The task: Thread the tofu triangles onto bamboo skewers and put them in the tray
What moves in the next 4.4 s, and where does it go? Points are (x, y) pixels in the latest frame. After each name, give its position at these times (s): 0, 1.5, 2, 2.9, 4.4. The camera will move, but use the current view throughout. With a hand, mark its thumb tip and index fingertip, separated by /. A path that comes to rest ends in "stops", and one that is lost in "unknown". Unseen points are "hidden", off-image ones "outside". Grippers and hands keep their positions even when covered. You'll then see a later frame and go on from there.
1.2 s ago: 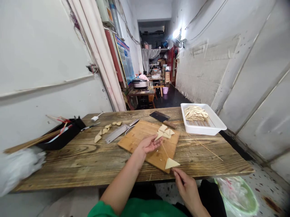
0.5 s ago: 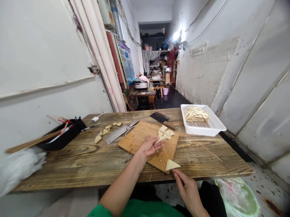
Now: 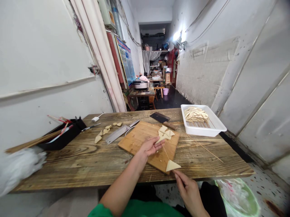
bamboo skewer with tofu: (171, 164) (170, 164) (169, 163) (169, 162) (175, 160)
tofu triangle: (161, 139) (165, 140) (163, 140) (164, 143) (173, 151)
right hand: (176, 176)/(172, 171) (175, 175)/(170, 170) (173, 176)/(168, 170) (173, 174)/(168, 167) (180, 171)/(175, 166)

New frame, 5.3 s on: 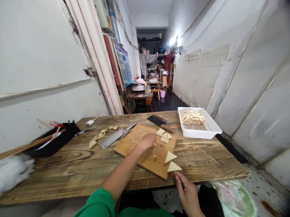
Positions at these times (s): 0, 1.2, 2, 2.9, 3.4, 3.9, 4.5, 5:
bamboo skewer with tofu: (173, 165) (164, 171) (165, 171) (166, 169) (166, 170) (165, 170) (165, 170) (165, 167)
tofu triangle: (170, 157) (161, 162) (161, 162) (162, 160) (163, 160) (163, 160) (163, 159) (163, 158)
tofu triangle: hidden (156, 144) (157, 144) (159, 146) (160, 147) stops
left hand: (153, 145)/(155, 144) (155, 143)/(155, 143) (155, 145)/(154, 144) (157, 146)/(156, 146) (158, 148)/(158, 147) stops
right hand: (178, 178)/(173, 172) (170, 184)/(166, 178) (170, 183)/(165, 178) (171, 183)/(166, 177) (170, 183)/(165, 176) (170, 184)/(165, 176) (170, 183)/(165, 176) (171, 180)/(166, 173)

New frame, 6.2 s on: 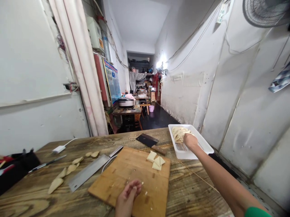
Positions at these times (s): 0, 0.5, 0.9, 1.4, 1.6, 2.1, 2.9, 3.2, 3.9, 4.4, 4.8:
bamboo skewer: hidden hidden (189, 169) (193, 172) (200, 177) (188, 199) (167, 212) (170, 214) (161, 212) (160, 214) (161, 216)
tofu triangle: (156, 167) (156, 167) (156, 167) (158, 166) (159, 166) (152, 164) (152, 175) (151, 172) (146, 174) (147, 176) (148, 178)
left hand: (137, 185)/(138, 181) (135, 186)/(137, 183) (144, 186)/(144, 180) (162, 167)/(159, 162) (161, 166)/(159, 164) (153, 165)/(155, 164) (151, 176)/(151, 173) (152, 176)/(152, 176) (143, 175)/(145, 174) (144, 177)/(146, 176) (146, 179)/(148, 179)

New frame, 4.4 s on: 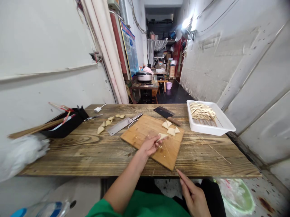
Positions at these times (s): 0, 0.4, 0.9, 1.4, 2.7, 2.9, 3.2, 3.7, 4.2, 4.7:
tofu triangle: (163, 136) (164, 138) (164, 139) (165, 139) (166, 142) (167, 142) (166, 141) (168, 145) (169, 146) (174, 150)
left hand: (161, 136)/(163, 136) (163, 138)/(164, 138) (164, 135)/(165, 137) (164, 136)/(163, 139) (165, 139)/(163, 142) (165, 138)/(164, 142) (164, 138)/(163, 141) (166, 141)/(165, 144) (168, 142)/(167, 144) (173, 147)/(174, 152)
right hand: (181, 184)/(177, 171) (182, 185)/(177, 171) (179, 183)/(174, 177) (178, 184)/(174, 182) (176, 183)/(169, 177) (175, 173)/(173, 168) (174, 170)/(170, 169) (173, 172)/(170, 174) (173, 171)/(169, 173) (175, 161)/(172, 164)

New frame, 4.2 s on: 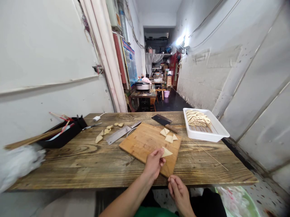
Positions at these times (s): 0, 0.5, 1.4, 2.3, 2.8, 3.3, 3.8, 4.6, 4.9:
bamboo skewer: (169, 174) (173, 170) (185, 172) (174, 177) (174, 177) (175, 177) (176, 177) (179, 174) (179, 174)
tofu triangle: (166, 153) (172, 157) (183, 156) (169, 164) (170, 163) (170, 162) (172, 162) (175, 160) (176, 159)
tofu triangle: (175, 137) (175, 137) (177, 138) (162, 143) (163, 144) (166, 146) (167, 147) (174, 153) (176, 151)
left hand: (165, 149)/(165, 151) (170, 154)/(171, 159) (178, 142)/(178, 140) (160, 141)/(160, 141) (162, 142)/(162, 142) (164, 145)/(165, 146) (165, 144)/(166, 146) (172, 149)/(173, 151) (176, 151)/(175, 150)
right hand: (171, 179)/(168, 182) (172, 168)/(169, 172) (186, 167)/(182, 169) (172, 176)/(169, 179) (173, 174)/(169, 176) (174, 174)/(169, 176) (175, 175)/(170, 176) (177, 171)/(173, 173) (179, 170)/(174, 171)

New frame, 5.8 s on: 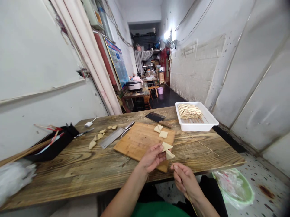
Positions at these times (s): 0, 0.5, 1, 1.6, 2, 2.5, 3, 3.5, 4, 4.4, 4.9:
bamboo skewer: (176, 171) (176, 170) (176, 169) (174, 170) (173, 170) (178, 167) (184, 166) (185, 165) (176, 170) stops
tofu triangle: (169, 155) (170, 155) (171, 154) (170, 155) (170, 156) (175, 154) (181, 155) (182, 155) (171, 157) stops
tofu triangle: (166, 146) (167, 147) (168, 146) (168, 146) (166, 147) (172, 146) (178, 147) (179, 147) (167, 149) stops
left hand: (164, 147)/(166, 146) (166, 149)/(166, 147) (168, 149)/(167, 147) (167, 149)/(168, 147) (169, 150)/(167, 147) (161, 138)/(161, 137) unknown
right hand: (175, 165)/(170, 167) (174, 164)/(172, 169) (174, 164)/(171, 168) (172, 166)/(170, 169) (171, 166)/(169, 169) (176, 164)/(175, 166) (183, 165)/(181, 168) (184, 165)/(181, 167) (174, 167)/(171, 170) stops

